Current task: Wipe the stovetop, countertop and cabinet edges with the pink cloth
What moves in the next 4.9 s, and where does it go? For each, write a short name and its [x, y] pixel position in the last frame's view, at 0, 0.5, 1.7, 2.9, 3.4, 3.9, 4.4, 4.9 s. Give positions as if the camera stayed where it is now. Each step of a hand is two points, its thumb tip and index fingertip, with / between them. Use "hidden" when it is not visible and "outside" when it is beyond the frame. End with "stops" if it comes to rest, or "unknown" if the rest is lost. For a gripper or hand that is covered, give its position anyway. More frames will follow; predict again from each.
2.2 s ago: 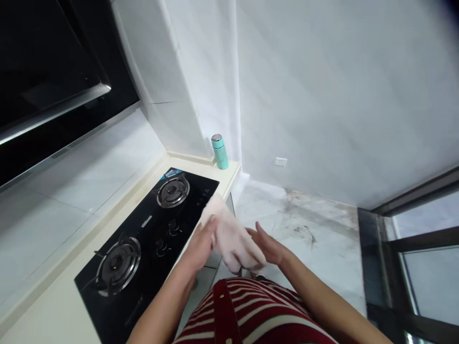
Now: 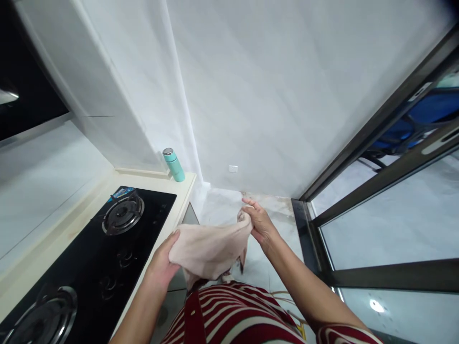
pink cloth: [210, 249] [204, 230] [197, 234] [181, 243] [149, 211] [154, 229] [147, 258] [159, 227]
left hand: [181, 230]/[184, 228] [162, 235]/[169, 226] [144, 241]/[165, 238] [153, 284]/[156, 288] [129, 248]/[134, 242] [152, 273]/[146, 264] [129, 298]/[122, 296] [130, 297]/[124, 296]
right hand: [244, 204]/[245, 196] [239, 214]/[233, 203] [229, 209]/[216, 222] [197, 211]/[202, 215] [166, 192]/[171, 194] [166, 205]/[165, 198] [152, 270]/[143, 259] [162, 230]/[156, 224]

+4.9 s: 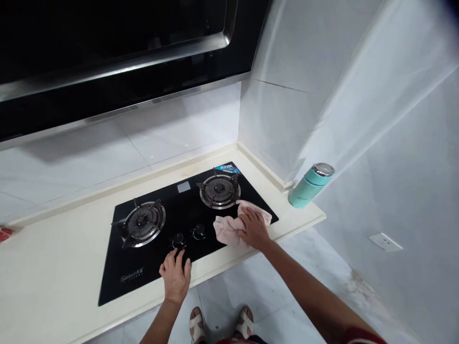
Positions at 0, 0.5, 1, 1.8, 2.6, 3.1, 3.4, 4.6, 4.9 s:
pink cloth: [238, 226] [252, 212] [222, 253] [204, 272] [207, 257] [194, 267] [236, 246] [201, 254] [193, 234]
left hand: [186, 260]/[183, 252] [186, 259]/[183, 251] [186, 259]/[183, 251] [183, 261]/[184, 253] [151, 284]/[151, 276] [110, 306]/[115, 294] [88, 331]/[97, 319] [87, 309]/[91, 300] [85, 309]/[89, 301]
right hand: [239, 233]/[237, 221] [252, 209]/[250, 201] [221, 268]/[222, 250] [205, 290]/[201, 276] [204, 275]/[199, 253] [194, 291]/[192, 267] [224, 258]/[239, 249] [192, 263]/[201, 261] unknown

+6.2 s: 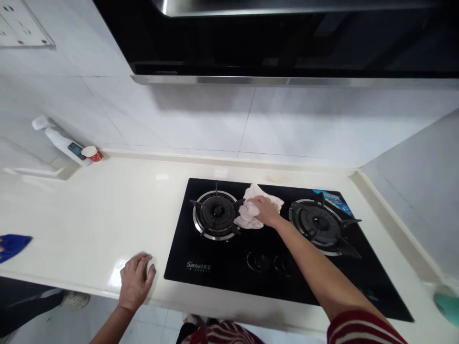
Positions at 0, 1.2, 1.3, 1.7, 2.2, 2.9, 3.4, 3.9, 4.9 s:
pink cloth: [255, 207] [250, 239] [253, 229] [256, 234] [262, 197] [253, 196] [245, 190] [249, 203] [260, 239]
right hand: [252, 216]/[247, 203] [254, 249]/[244, 228] [256, 237]/[249, 219] [250, 253]/[246, 228] [255, 198]/[259, 191] [246, 201]/[248, 190] [240, 188]/[246, 180] unknown

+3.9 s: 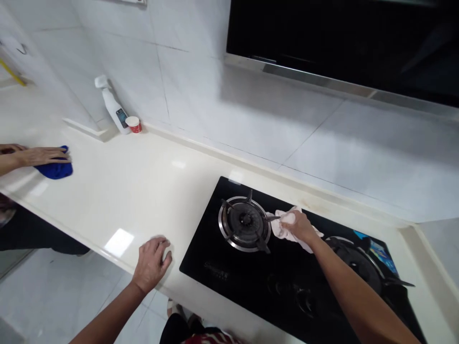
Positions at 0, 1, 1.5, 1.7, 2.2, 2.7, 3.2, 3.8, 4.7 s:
pink cloth: [277, 219] [283, 261] [271, 271] [270, 273] [209, 257] [208, 326] [236, 292] [151, 307] [213, 282]
left hand: [168, 252]/[170, 245] [169, 251]/[169, 244] [169, 250]/[169, 242] [168, 249]/[168, 242] [167, 249]/[169, 242] [169, 251]/[172, 247] [170, 254]/[173, 248] [129, 248]/[134, 243] [225, 324]/[240, 307]

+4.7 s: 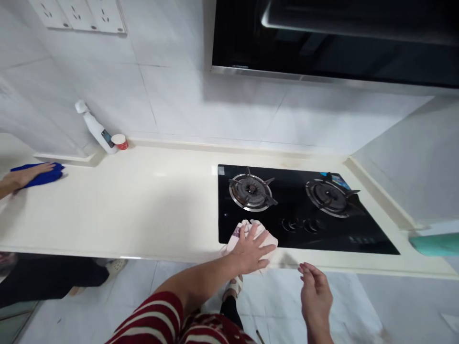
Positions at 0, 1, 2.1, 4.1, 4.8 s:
pink cloth: [249, 241] [141, 240] [213, 213] [209, 174] [197, 229]
left hand: [270, 262]/[275, 247] [159, 234]/[145, 223] [231, 222]/[229, 211] [220, 176]/[218, 170] [209, 247]/[208, 233]
right hand: [305, 268]/[304, 266] [265, 240]/[268, 232] [264, 238]/[267, 231] [263, 240]/[267, 233] [248, 218]/[259, 217]

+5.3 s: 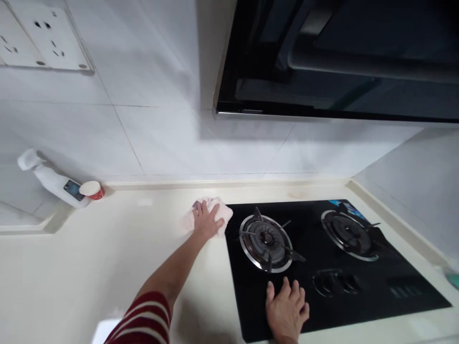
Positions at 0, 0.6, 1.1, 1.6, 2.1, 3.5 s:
pink cloth: [209, 216] [168, 216] [191, 307] [195, 246] [150, 226] outside
left hand: [222, 219]/[217, 205] [180, 215]/[173, 205] [211, 329]/[204, 293] [211, 255]/[205, 235] [162, 224]/[153, 213] outside
right hand: [272, 285]/[286, 279] [273, 286]/[286, 279] [272, 287]/[285, 279] [272, 287]/[285, 279] [272, 287]/[286, 280] outside

